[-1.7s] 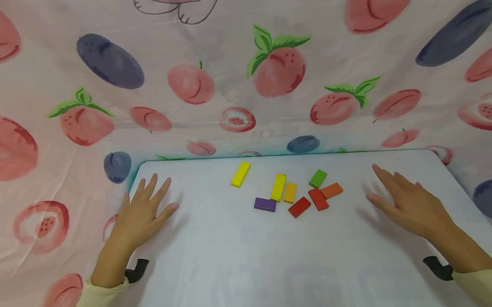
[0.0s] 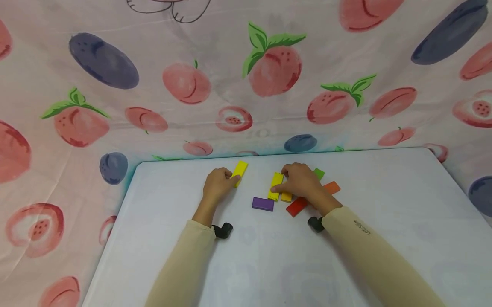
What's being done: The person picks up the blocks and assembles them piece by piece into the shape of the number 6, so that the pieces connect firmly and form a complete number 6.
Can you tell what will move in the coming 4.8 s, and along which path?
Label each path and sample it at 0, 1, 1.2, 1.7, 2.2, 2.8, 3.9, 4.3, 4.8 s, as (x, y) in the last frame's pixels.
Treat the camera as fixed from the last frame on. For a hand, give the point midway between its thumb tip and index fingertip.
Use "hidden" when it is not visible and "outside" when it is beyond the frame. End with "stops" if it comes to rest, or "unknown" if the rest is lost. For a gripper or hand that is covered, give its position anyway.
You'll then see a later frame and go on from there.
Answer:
long yellow block: (239, 173) (237, 179) (234, 180) (223, 184) (224, 203) (230, 212) stops
long yellow block: (275, 187) (276, 186) (277, 187) (276, 181) (264, 175) (246, 178) (239, 183) stops
left hand: (237, 177) (237, 181) (234, 183) (223, 187) (228, 195) (231, 200) (230, 206) stops
right hand: (279, 183) (281, 182) (282, 182) (276, 174) (265, 167) (250, 170) (244, 175) stops

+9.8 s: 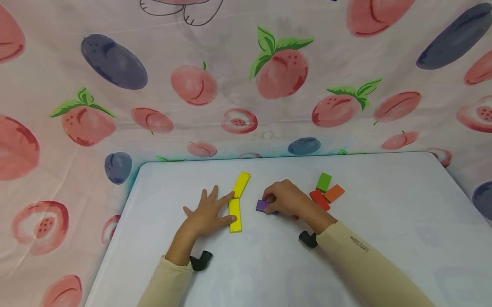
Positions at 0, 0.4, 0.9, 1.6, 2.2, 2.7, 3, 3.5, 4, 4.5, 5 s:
purple block: (265, 206) (266, 207) (265, 208) (263, 211) (258, 219) (256, 223) (254, 227) stops
right hand: (265, 207) (266, 208) (265, 208) (260, 211) (254, 217) (254, 220) (255, 223) (253, 225) (254, 225) stops

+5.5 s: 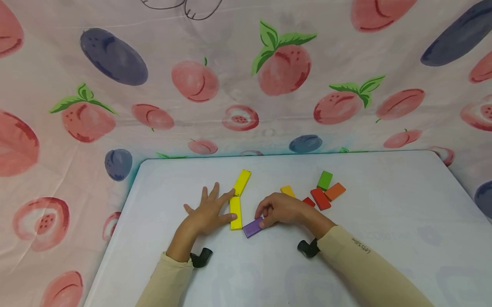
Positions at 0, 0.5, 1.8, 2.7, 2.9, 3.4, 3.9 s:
right hand: (258, 222) (259, 222) (257, 217) (286, 192) stops

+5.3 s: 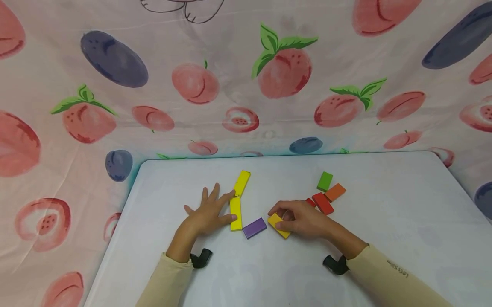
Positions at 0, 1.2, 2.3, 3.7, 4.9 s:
right hand: (273, 221) (273, 226) (277, 227) (278, 228) (284, 209)

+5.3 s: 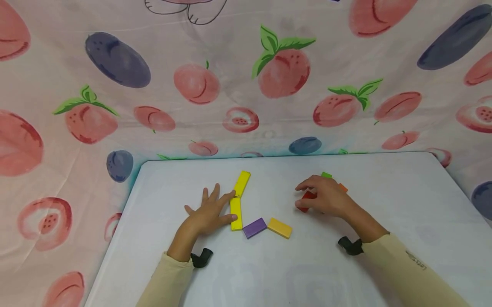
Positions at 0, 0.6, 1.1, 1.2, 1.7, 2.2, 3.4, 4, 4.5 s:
red block: (306, 201) (306, 201) (308, 202) (308, 202) (309, 205) (308, 203) (303, 224) (301, 236) (300, 244)
right hand: (297, 198) (304, 200) (305, 201) (306, 202) (310, 205) (306, 204) (297, 216) (299, 227) (300, 236)

